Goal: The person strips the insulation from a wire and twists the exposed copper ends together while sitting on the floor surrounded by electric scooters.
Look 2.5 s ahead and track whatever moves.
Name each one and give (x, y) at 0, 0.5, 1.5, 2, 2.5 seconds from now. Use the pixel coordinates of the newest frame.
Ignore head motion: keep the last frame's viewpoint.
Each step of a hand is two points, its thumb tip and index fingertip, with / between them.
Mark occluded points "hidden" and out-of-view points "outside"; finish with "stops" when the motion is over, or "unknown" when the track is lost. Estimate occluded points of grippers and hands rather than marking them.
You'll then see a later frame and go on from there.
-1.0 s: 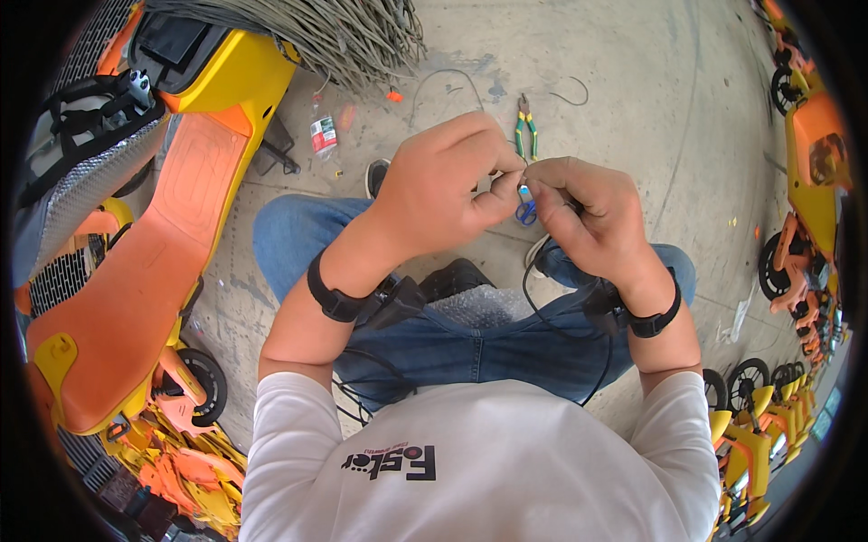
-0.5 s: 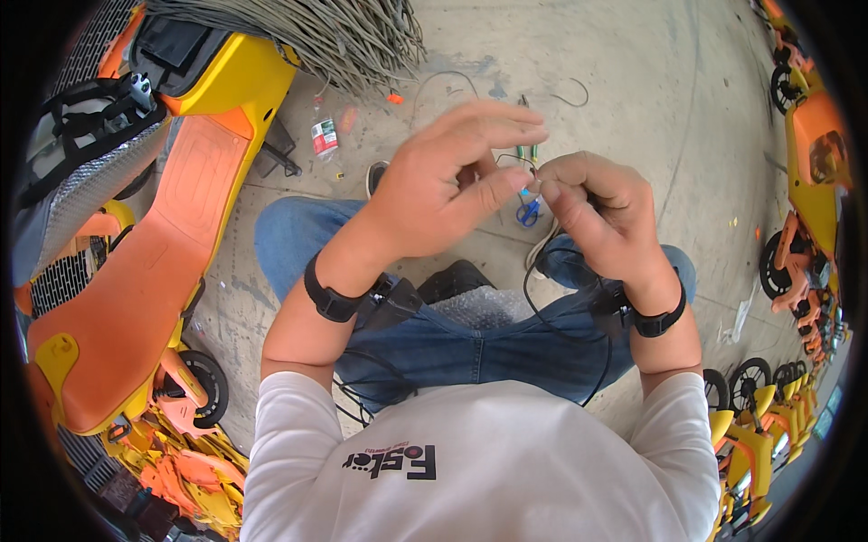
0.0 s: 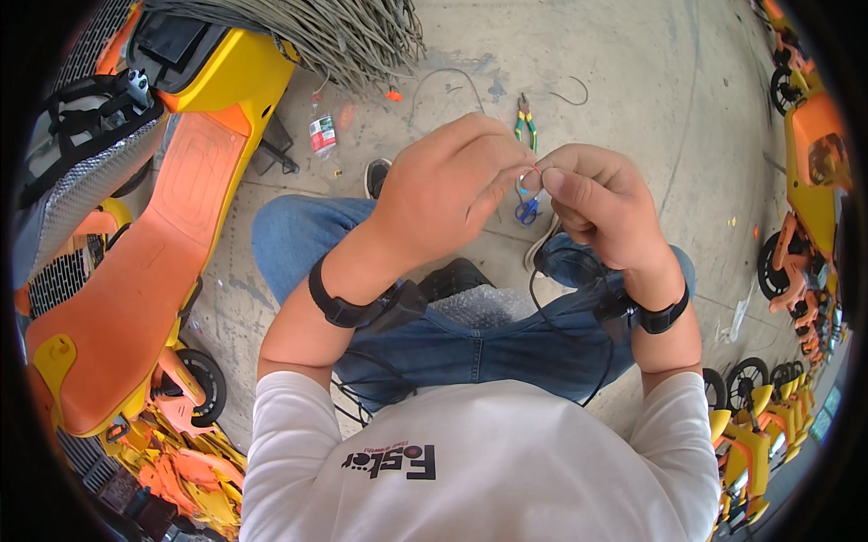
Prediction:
left hand: (514, 170)/(524, 156) (526, 171)/(523, 154) (512, 170)/(510, 161) (529, 170)/(515, 164) (498, 141)/(486, 143)
right hand: (552, 179)/(532, 185) (549, 174)/(541, 161) (541, 181)/(536, 178) (552, 180)/(548, 173) (554, 193)/(543, 183)

